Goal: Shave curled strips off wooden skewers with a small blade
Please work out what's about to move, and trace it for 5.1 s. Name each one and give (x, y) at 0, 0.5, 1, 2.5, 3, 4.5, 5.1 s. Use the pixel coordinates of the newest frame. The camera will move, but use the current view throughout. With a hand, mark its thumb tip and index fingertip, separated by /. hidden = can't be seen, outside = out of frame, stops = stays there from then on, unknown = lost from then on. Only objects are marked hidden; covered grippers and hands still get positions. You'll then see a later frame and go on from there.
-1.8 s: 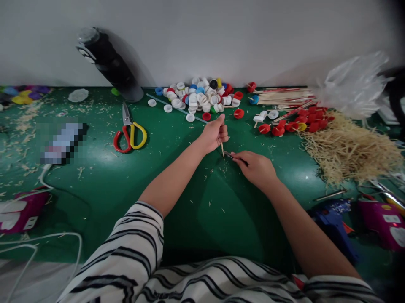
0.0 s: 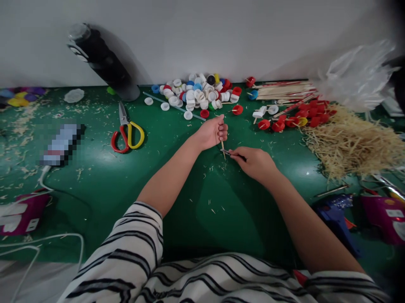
small dark-handled blade: (232, 153) (234, 157) (236, 159) (234, 162) (229, 154) (234, 156) (230, 153)
left hand: (225, 113)/(220, 123) (226, 125)/(217, 126) (226, 123)/(219, 125) (226, 126)/(214, 125) (226, 118)/(215, 124) (226, 116)/(219, 122) (225, 113)/(215, 124)

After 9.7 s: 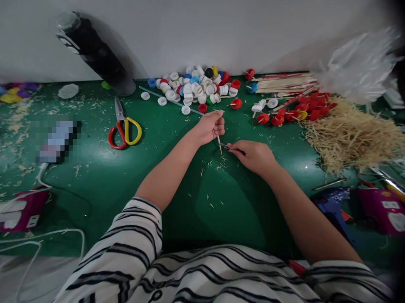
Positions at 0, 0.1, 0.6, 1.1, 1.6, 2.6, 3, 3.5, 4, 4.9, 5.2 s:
small dark-handled blade: (231, 148) (231, 148) (231, 157) (227, 150) (228, 153) (225, 147) (228, 151) (229, 155) (229, 149) (232, 154) (234, 156)
left hand: (225, 110)/(217, 117) (226, 110)/(217, 118) (221, 105)/(213, 116) (223, 104)/(216, 118) (222, 104)/(216, 119) (220, 102)/(216, 117) (221, 100)/(216, 118) (223, 102)/(216, 118) (221, 102)/(215, 117) (227, 110)/(219, 118) (228, 110)/(219, 118)
right hand: (232, 150)/(229, 151) (231, 150)/(229, 151) (231, 158)/(228, 158) (227, 151)/(225, 153) (229, 154)/(227, 156) (227, 149)/(225, 150) (229, 153)/(227, 154) (230, 156)/(228, 157) (229, 151)/(227, 151) (232, 156)/(230, 156) (234, 158)/(231, 158)

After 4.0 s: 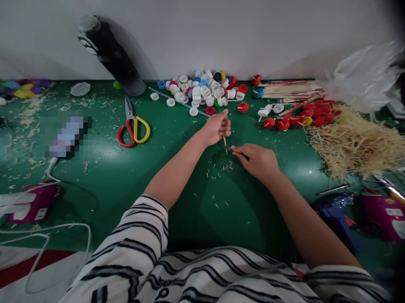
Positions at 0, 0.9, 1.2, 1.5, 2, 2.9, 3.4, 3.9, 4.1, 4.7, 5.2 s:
small dark-handled blade: (235, 151) (238, 156) (239, 158) (240, 159) (242, 160) (235, 152) (233, 154) (239, 159) (240, 157) (236, 153) (236, 157)
left hand: (229, 105)/(222, 119) (234, 114)/(226, 120) (235, 114)/(226, 120) (235, 114)/(226, 120) (231, 110)/(222, 118) (223, 104)/(215, 119) (223, 107)/(217, 120) (218, 106)/(215, 118) (224, 107)/(220, 119) (229, 107)/(224, 120) (214, 99)/(217, 118)
right hand: (235, 153)/(232, 153) (238, 158)/(235, 158) (239, 160)/(237, 160) (240, 160)/(237, 161) (241, 161)/(238, 161) (234, 152)/(231, 153) (234, 155)/(232, 156) (239, 161)/(237, 161) (239, 158)/(236, 158) (236, 155)/(235, 157) (238, 159)/(236, 160)

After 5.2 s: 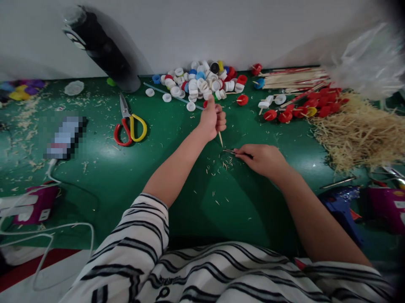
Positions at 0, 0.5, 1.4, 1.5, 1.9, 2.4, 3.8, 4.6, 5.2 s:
small dark-handled blade: (236, 152) (238, 145) (239, 151) (242, 149) (235, 146) (238, 146) (237, 148) (241, 151) (249, 147)
left hand: (212, 92)/(216, 113) (219, 93)/(221, 112) (220, 92)/(219, 110) (222, 94)/(221, 111) (227, 94)/(223, 112) (225, 94)/(222, 112) (232, 98)/(223, 112) (228, 104)/(220, 110) (232, 123)/(228, 116)
right hand: (238, 155)/(236, 156) (239, 147)/(235, 147) (240, 152)/(236, 151) (240, 150)/(235, 150) (236, 148)/(234, 148) (238, 146)/(235, 147) (238, 149)/(235, 149) (241, 153)/(239, 153) (249, 150)/(255, 142)

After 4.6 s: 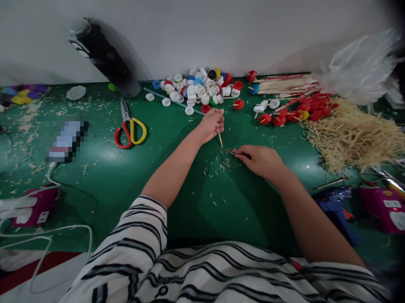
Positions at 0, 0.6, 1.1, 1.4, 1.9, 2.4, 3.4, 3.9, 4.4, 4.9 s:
short wooden skewer: (220, 136) (224, 138) (237, 147) (242, 149) (243, 163) (233, 153) (221, 141) (221, 143) (221, 138) (221, 138)
small dark-handled blade: (238, 153) (245, 148) (217, 195) (220, 193) (220, 188) (223, 178) (229, 154) (229, 156) (235, 152) (234, 151)
left hand: (225, 108)/(217, 114) (229, 126)/(225, 120) (249, 116)/(246, 132) (252, 109)/(251, 145) (260, 122)/(249, 154) (248, 113)/(241, 143) (227, 122)/(230, 124) (226, 121)/(228, 123) (226, 121)/(232, 120) (227, 124)/(232, 119)
right hand: (238, 155)/(236, 155) (245, 152)/(251, 144) (222, 201)/(227, 175) (225, 199)/(230, 176) (225, 198)/(227, 184) (229, 182)/(224, 168) (232, 155)/(231, 158) (234, 158)/(232, 161) (237, 153)/(235, 156) (235, 152)/(234, 156)

